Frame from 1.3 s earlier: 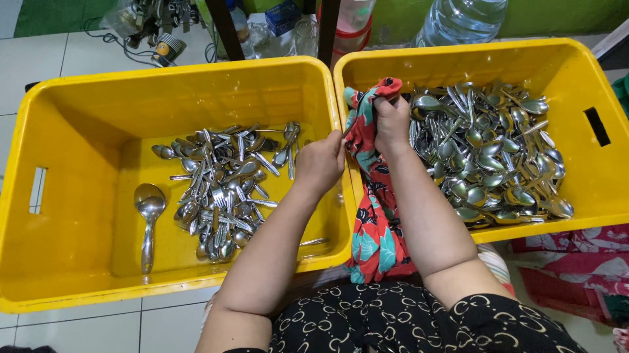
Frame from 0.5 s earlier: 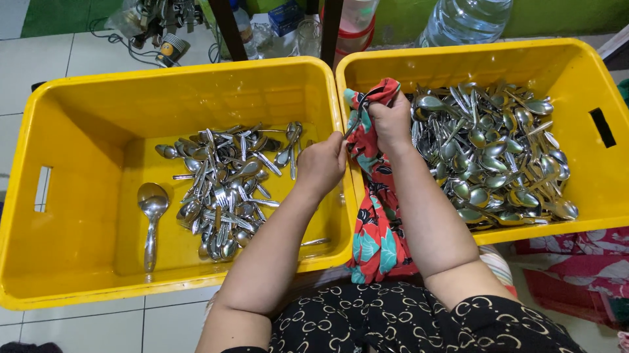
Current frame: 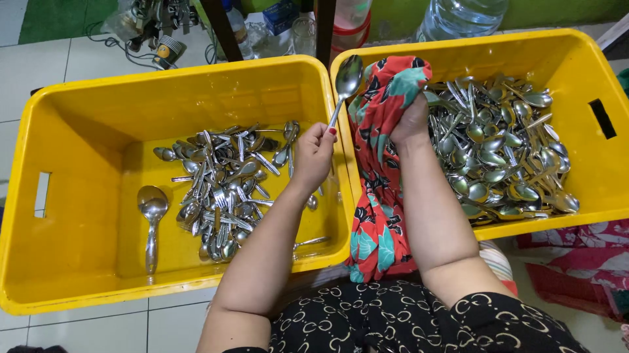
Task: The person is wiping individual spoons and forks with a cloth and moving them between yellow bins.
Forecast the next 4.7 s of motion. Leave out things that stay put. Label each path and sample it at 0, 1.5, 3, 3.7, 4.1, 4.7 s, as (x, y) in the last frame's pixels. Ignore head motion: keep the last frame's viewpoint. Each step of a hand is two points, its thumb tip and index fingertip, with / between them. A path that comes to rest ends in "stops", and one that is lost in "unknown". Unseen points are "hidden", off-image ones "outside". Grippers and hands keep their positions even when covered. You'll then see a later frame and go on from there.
steel tablespoon: (340, 100) (359, 126) (358, 134) (355, 136) (355, 134) (362, 127)
left hand: (331, 131)/(335, 144) (349, 145)/(350, 153) (349, 137)/(342, 159) (353, 146)/(348, 166) (350, 149)/(345, 161) (353, 145)/(350, 156)
right hand: (406, 82)/(408, 100) (388, 83)/(384, 85) (375, 100)/(374, 94) (385, 94)/(380, 87) (360, 105)/(364, 90) (389, 78)/(391, 76)

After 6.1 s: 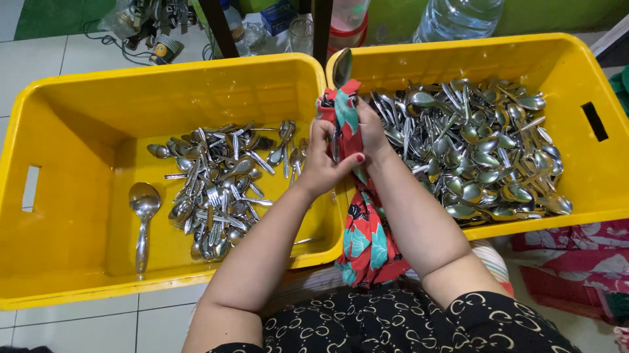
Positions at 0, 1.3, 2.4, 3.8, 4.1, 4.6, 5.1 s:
red and teal floral cloth: (361, 196) (359, 203) (360, 206) (352, 193) stops
steel tablespoon: (340, 103) (302, 117) (237, 124) hidden hidden hidden hidden
left hand: (362, 153)/(335, 137) (292, 105)/(301, 124) (214, 98)/(226, 105) (307, 168)/(289, 169) (312, 189)/(301, 190) (310, 184)/(315, 195) (307, 177)/(307, 174)
right hand: (338, 101)/(339, 98) (312, 125)/(308, 130) (287, 170)/(286, 175) (324, 112)/(324, 127) (319, 109)/(322, 123) (311, 113)/(313, 123) (313, 112)/(312, 121)

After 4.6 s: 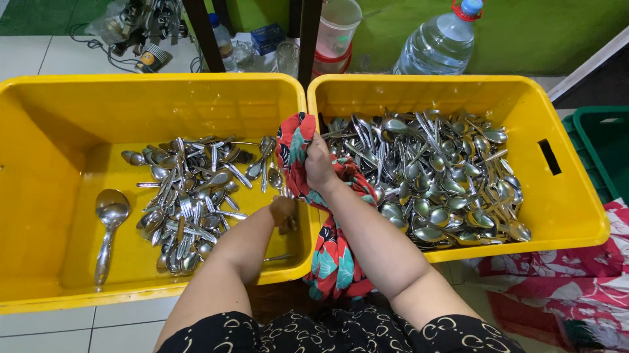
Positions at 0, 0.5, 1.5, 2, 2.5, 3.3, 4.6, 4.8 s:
small steel teaspoon: hidden hidden (264, 167) (271, 178) (261, 127) (299, 122) (300, 146) (297, 147)
left hand: (292, 199)/(295, 210) (288, 192)/(289, 190) (247, 144)/(257, 159) (274, 178)/(278, 172) (268, 149)/(267, 145) (299, 150)/(302, 142) (297, 151)/(302, 160) (297, 151)/(299, 160)
right hand: (297, 134)/(298, 144) (299, 133)/(297, 142) (307, 128)/(301, 142) (306, 128)/(299, 138) (319, 132)/(318, 145) (309, 132)/(300, 133) (311, 127)/(307, 130) (297, 137)/(299, 124)

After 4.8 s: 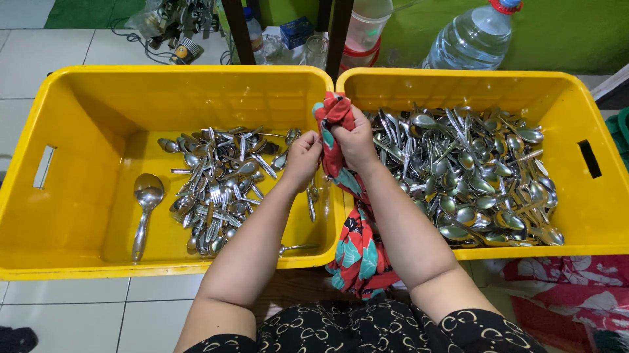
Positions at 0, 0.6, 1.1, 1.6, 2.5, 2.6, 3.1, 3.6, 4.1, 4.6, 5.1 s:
small steel teaspoon: (323, 135) (331, 140) (326, 140) (327, 139) (332, 136) (332, 136) (333, 136) (340, 138) (333, 117) (338, 112) (346, 111)
left hand: (322, 140)/(324, 149) (323, 147)/(324, 154) (319, 145)/(319, 153) (320, 144)/(319, 153) (325, 143)/(326, 150) (325, 143)/(326, 149) (329, 143)/(331, 151) (336, 147)/(336, 157) (329, 145)/(332, 151) (354, 153)/(328, 136) (352, 148)/(328, 140)
right hand: (324, 124)/(327, 111) (338, 114)/(345, 104) (326, 127)/(328, 115) (332, 120)/(330, 121) (353, 105)/(338, 113) (359, 107)/(344, 107) (348, 110)/(347, 114) (363, 105)/(353, 105) (324, 121)/(324, 119) (345, 113)/(326, 113) (343, 116)/(338, 117)

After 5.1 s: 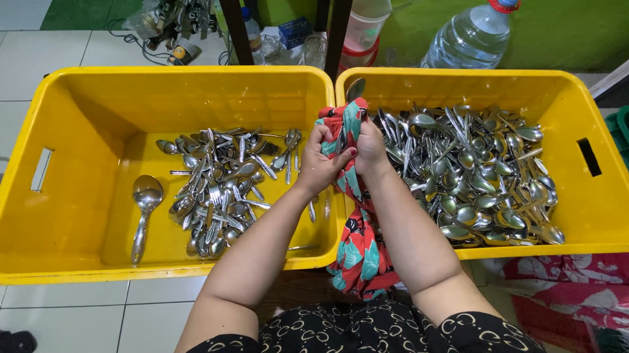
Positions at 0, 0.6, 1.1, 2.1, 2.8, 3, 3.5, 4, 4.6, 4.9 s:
red and teal floral cloth: (356, 201) (357, 202) (358, 210) (355, 214) (356, 196) (354, 199) stops
small steel teaspoon: (348, 111) (348, 114) (315, 128) (219, 124) hidden hidden hidden hidden hidden hidden
left hand: (354, 148)/(329, 140) (351, 151)/(333, 154) (304, 120)/(310, 123) (211, 107)/(222, 116) (281, 120)/(280, 126) (304, 167)/(289, 170) (306, 201)/(304, 201) (313, 189)/(317, 196) (296, 163)/(296, 165) (323, 172)/(319, 173)
right hand: (344, 115)/(340, 116) (344, 119)/(349, 121) (322, 137)/(319, 137) (294, 174)/(290, 178) (357, 115)/(348, 124) (351, 123)/(342, 141) (344, 119)/(341, 141) (342, 111)/(327, 124) (342, 115)/(327, 119) (341, 114)/(323, 115)

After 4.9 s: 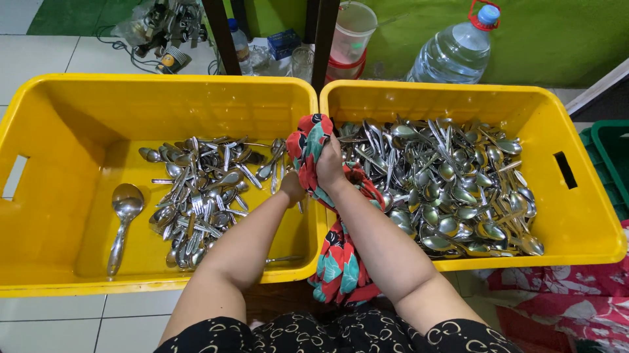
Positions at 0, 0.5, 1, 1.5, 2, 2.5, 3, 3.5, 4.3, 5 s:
red and teal floral cloth: (335, 210) (333, 205) (331, 222) (333, 225) (335, 225) (334, 216) (342, 197) (339, 206) (340, 208) (344, 210)
steel tablespoon: (298, 191) (277, 148) (276, 133) (271, 130) (264, 130) (249, 136) (276, 125) (311, 147) (310, 150) (307, 151)
left hand: (310, 181)/(305, 183) (287, 149)/(282, 148) (286, 143)/(281, 134) (288, 148)/(287, 139) (285, 148)/(286, 137) (280, 148)/(268, 141) (285, 140)/(288, 126) (316, 154)/(326, 150) (315, 156)/(323, 150) (311, 157)/(317, 152)
right hand: (325, 126)/(307, 126) (329, 125)/(316, 135) (292, 145)/(283, 145) (300, 143)/(298, 155) (306, 143)/(299, 151) (324, 132)/(311, 137) (370, 112)/(350, 104) (321, 130)/(322, 119) (320, 136)/(326, 116) (318, 133)/(329, 118)

